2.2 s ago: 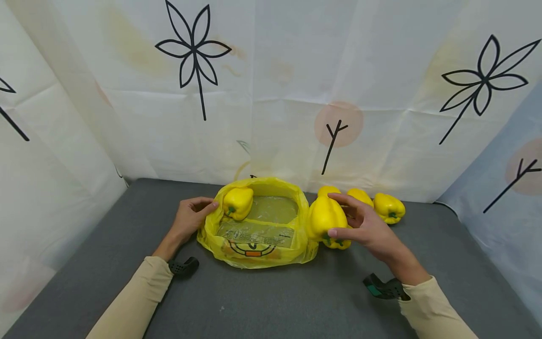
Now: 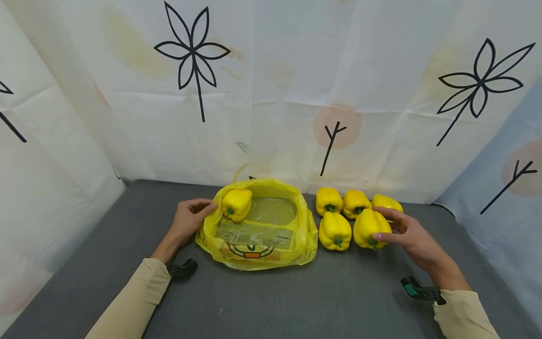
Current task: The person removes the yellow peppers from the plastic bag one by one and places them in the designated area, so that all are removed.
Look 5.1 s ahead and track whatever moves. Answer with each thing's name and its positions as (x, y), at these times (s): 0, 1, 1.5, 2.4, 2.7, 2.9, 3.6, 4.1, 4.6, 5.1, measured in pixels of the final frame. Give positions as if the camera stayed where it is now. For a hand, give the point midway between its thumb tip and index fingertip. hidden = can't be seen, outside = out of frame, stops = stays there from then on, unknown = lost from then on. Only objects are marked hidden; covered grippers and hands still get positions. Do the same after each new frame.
right hand: (375, 220) (369, 224) (366, 226) (366, 225) (368, 224) (371, 222) (382, 214) (378, 212) (366, 206) (344, 198)

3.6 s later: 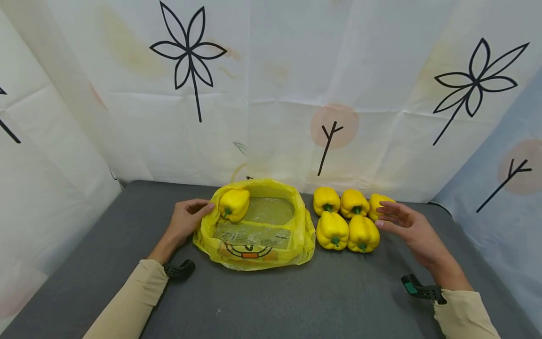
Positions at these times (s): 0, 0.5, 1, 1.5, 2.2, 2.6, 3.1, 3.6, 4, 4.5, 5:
right hand: (379, 213) (375, 211) (363, 205) (341, 198) (317, 192) (304, 187) (283, 186) (265, 183) (252, 185) (243, 187) (238, 189)

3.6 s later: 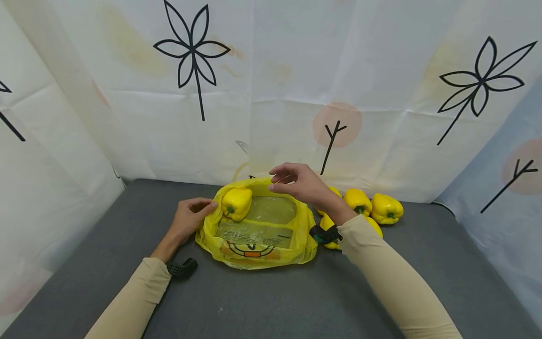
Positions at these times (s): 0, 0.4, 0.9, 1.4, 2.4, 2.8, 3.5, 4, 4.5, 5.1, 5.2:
yellow bell pepper: (237, 204) (237, 204) (237, 204) (237, 204) (238, 203) (238, 203) (238, 204) (238, 205) (238, 202) (237, 193) (238, 192)
right hand: (268, 182) (255, 184) (246, 186) (240, 188) (237, 191) (236, 191) (237, 194) (237, 197) (236, 196) (236, 190) (237, 189)

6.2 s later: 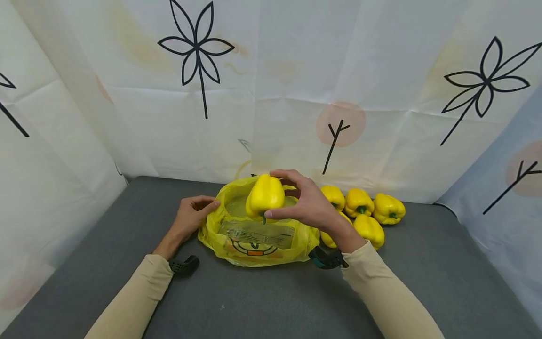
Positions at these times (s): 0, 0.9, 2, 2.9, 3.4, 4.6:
yellow bell pepper: (265, 197) (294, 211) (338, 216) (372, 213) (388, 215) (409, 225)
right hand: (266, 194) (297, 207) (342, 210) (377, 207) (392, 208) (413, 217)

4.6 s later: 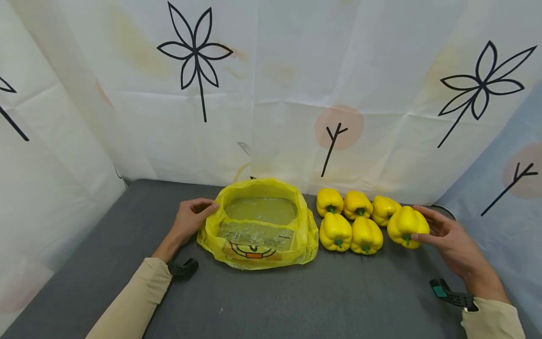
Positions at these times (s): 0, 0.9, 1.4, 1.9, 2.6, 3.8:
yellow bell pepper: (407, 227) (400, 238) (397, 240) stops
right hand: (411, 219) (401, 230) (399, 232) stops

